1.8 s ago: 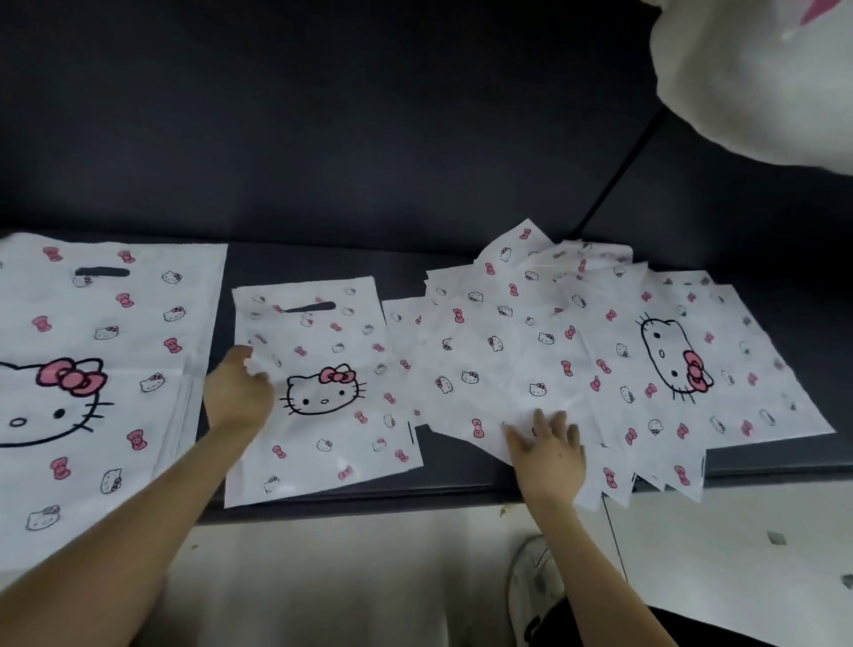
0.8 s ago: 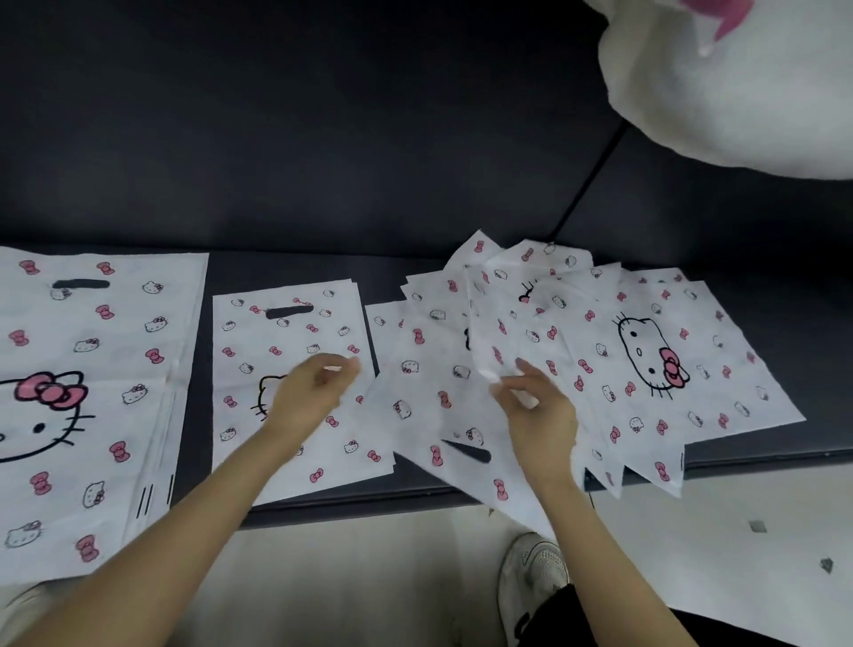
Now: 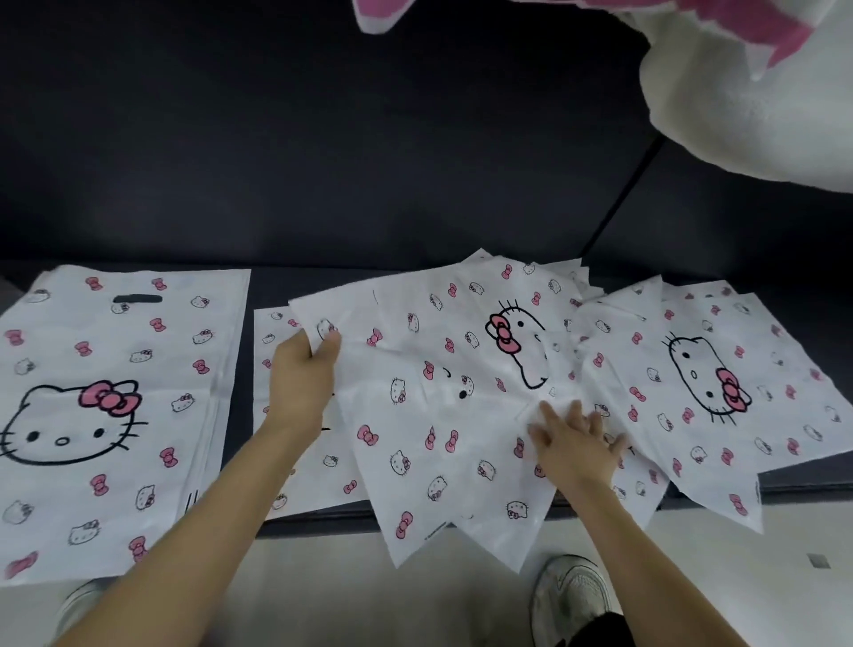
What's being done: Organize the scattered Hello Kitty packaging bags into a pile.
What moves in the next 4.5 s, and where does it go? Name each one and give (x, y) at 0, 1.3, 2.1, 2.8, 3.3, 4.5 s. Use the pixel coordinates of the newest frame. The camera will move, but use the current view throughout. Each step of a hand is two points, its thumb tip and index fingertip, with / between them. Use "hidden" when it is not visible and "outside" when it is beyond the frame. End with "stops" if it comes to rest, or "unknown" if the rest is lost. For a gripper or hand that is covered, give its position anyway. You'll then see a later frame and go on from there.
large Hello Kitty bag: (420, 394) (85, 417) (94, 423) (81, 422) stops
large Hello Kitty bag: hidden hidden hidden (522, 409) (430, 421) (350, 375)
left hand: (333, 331)/(344, 351) outside (81, 483)/(48, 463) (347, 391)/(353, 407) (324, 381)/(312, 321) (100, 360)/(116, 366)
right hand: (537, 426)/(543, 402) (130, 417)/(197, 387) (177, 435)/(186, 403) (463, 425)/(466, 416) (441, 428)/(428, 422) (320, 288)/(320, 296)

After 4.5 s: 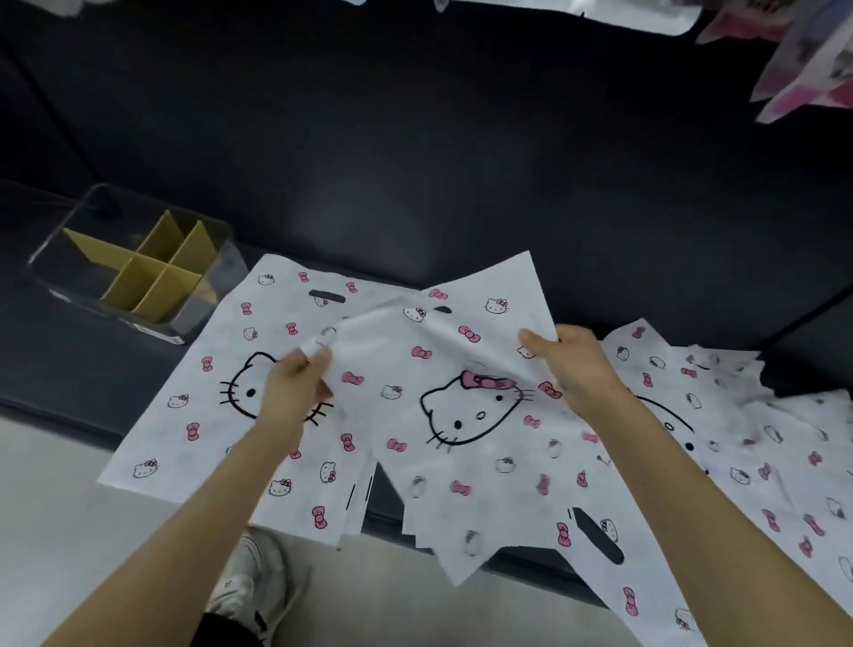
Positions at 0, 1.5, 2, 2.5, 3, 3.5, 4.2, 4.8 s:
large Hello Kitty bag: (473, 407) (286, 398) (241, 391) (241, 391) (241, 391) (241, 391) hidden hidden
large Hello Kitty bag: (653, 474) (653, 474) (649, 465) (593, 500) (477, 453) (352, 401) (276, 398) (277, 396)
left hand: (329, 349)/(338, 357) (315, 421)/(307, 378) (501, 458)/(483, 440) (498, 439)/(518, 402) (325, 268)/(372, 309) (232, 367)/(268, 378) (304, 404)/(289, 373) (496, 496)/(476, 442)
right hand: (516, 331)/(513, 337) (431, 395)/(444, 370) (605, 525)/(606, 537) (565, 482)/(563, 448) (503, 343)/(541, 364) (428, 324)/(437, 330) (381, 377)/(387, 385) (608, 510)/(658, 488)

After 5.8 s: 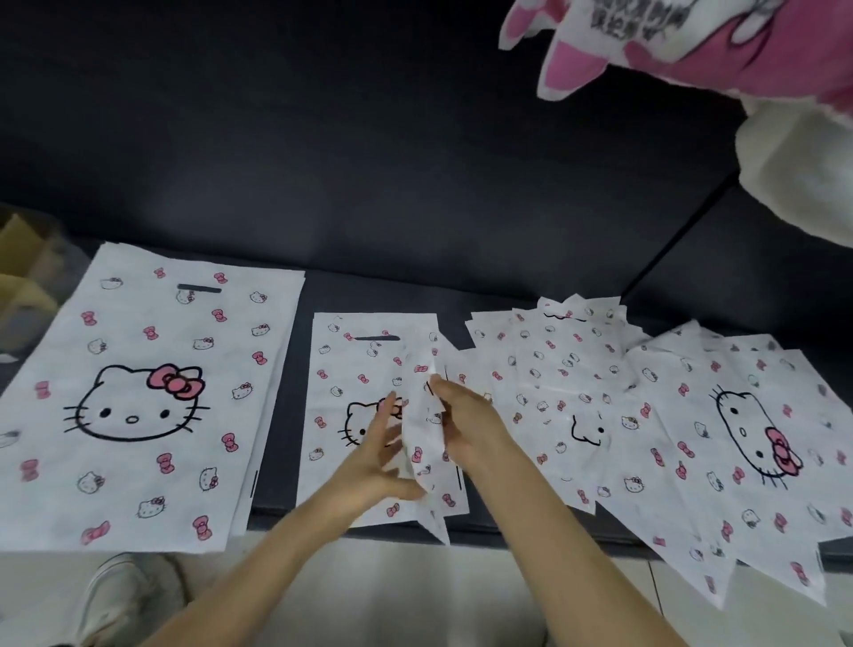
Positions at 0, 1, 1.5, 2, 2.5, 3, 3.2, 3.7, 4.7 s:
small Hello Kitty bag: (426, 434) (348, 427) (373, 406) (373, 406) (373, 406) (373, 406) (373, 406) (373, 406) hidden
small Hello Kitty bag: hidden hidden (532, 395) (516, 383) (425, 467) (363, 416) (373, 460) (281, 398) (370, 426)
left hand: (426, 491)/(403, 389) (300, 465)/(299, 449) (329, 491)/(311, 447) (395, 456)/(375, 428) (360, 462)/(357, 448) (291, 432)/(296, 417) (301, 440)/(312, 424) (200, 428)/(195, 411) (325, 473)/(309, 467)
right hand: (427, 381)/(413, 385) (420, 434)/(442, 402) (500, 397)/(518, 383) (522, 403)/(517, 420) (448, 464)/(442, 440) (510, 435)/(528, 429) (427, 410)/(460, 371) (391, 416)/(413, 418) (440, 442)/(444, 391)

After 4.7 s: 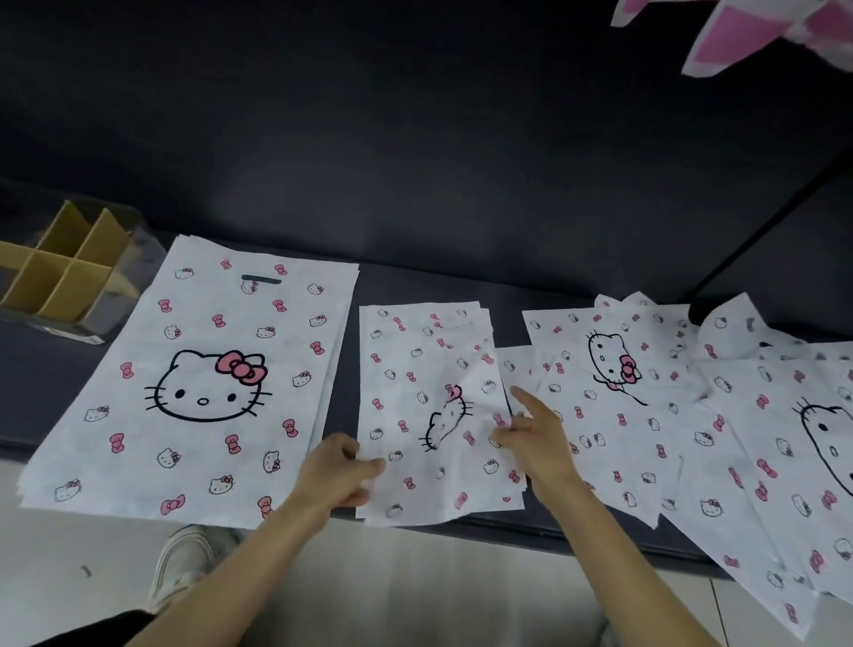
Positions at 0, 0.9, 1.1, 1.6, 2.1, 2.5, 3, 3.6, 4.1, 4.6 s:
small Hello Kitty bag: hidden (490, 368) (445, 335) (433, 414) (435, 417) (435, 417) hidden hidden hidden hidden
small Hello Kitty bag: hidden hidden hidden (578, 424) (585, 419) (608, 445) (429, 463) (433, 410) (436, 419) (436, 419)
small Hello Kitty bag: hidden hidden hidden hidden hidden hidden hidden hidden (572, 412) (495, 433)
left hand: (381, 464)/(365, 456) (385, 396)/(373, 408) (375, 358)/(418, 384) (374, 398)/(369, 367) (414, 424)/(398, 397) (517, 422)/(532, 383) (383, 364)/(371, 390) (379, 371)/(372, 346) (438, 439)/(426, 384) (394, 339)/(423, 391)
right hand: (496, 439)/(500, 389) (539, 339)/(522, 297) (514, 308)/(495, 260) (526, 436)/(530, 414) (593, 438)/(586, 460) (591, 363)/(590, 408) (503, 422)/(515, 406) (498, 377)/(503, 363) (589, 419)/(596, 417) (530, 508)/(514, 489)

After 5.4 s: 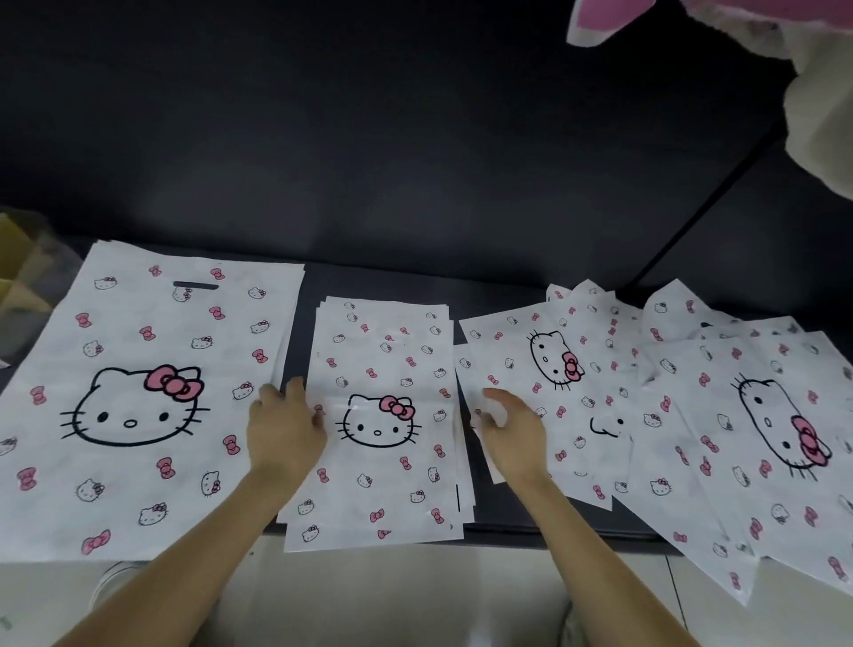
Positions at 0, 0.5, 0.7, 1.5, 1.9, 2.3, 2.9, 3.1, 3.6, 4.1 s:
small Hello Kitty bag: (546, 374) (541, 376) (532, 394) (382, 444) (371, 417) (373, 423) (373, 423) hidden hidden hidden
small Hello Kitty bag: hidden hidden hidden (549, 415) (549, 415) (542, 407) (471, 431) (418, 474) (360, 417) (364, 424)
left hand: (313, 415)/(296, 390) (383, 434)/(362, 432) (349, 376)/(365, 400) (321, 427)/(312, 396) (307, 409)/(299, 379) (385, 433)/(368, 404) (412, 398)/(393, 354) (382, 397)/(374, 371) (332, 349)/(317, 350) (370, 412)/(341, 398)
right hand: (488, 412)/(482, 393) (548, 412)/(539, 407) (511, 416)/(497, 405) (465, 432)/(480, 416) (452, 402)/(455, 383) (531, 433)/(547, 432) (479, 397)/(463, 421) (480, 341)/(457, 364) (510, 422)/(556, 407) (538, 429)/(539, 439)

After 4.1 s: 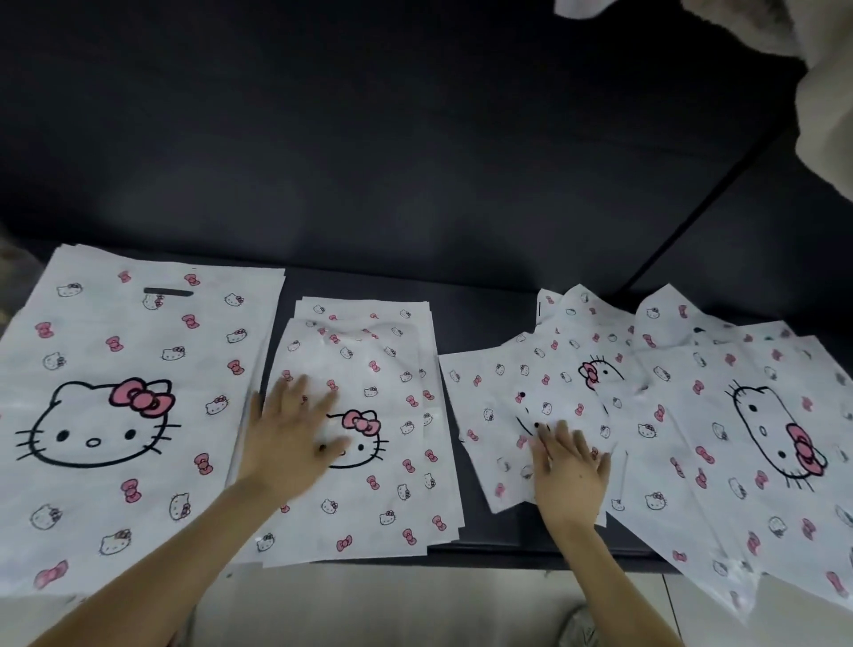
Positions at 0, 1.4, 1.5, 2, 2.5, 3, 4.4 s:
small Hello Kitty bag: (520, 420) (368, 422) (356, 417) (362, 428) hidden hidden hidden
small Hello Kitty bag: hidden (531, 410) (531, 410) (519, 414) (377, 463) (345, 414) hidden
small Hello Kitty bag: hidden hidden hidden hidden (537, 417) (538, 412) (429, 433)
left hand: (353, 427)/(323, 410) (315, 364)/(307, 371) (310, 363)/(300, 368) (377, 453)/(360, 393) (337, 381)/(343, 421) (281, 410)/(281, 404) (374, 382)/(370, 361)
right hand: (530, 441)/(531, 451) (501, 447)/(551, 415) (504, 462)/(538, 432) (533, 437)/(526, 427) (400, 503)/(388, 474) (517, 452)/(550, 430) (493, 450)/(494, 417)

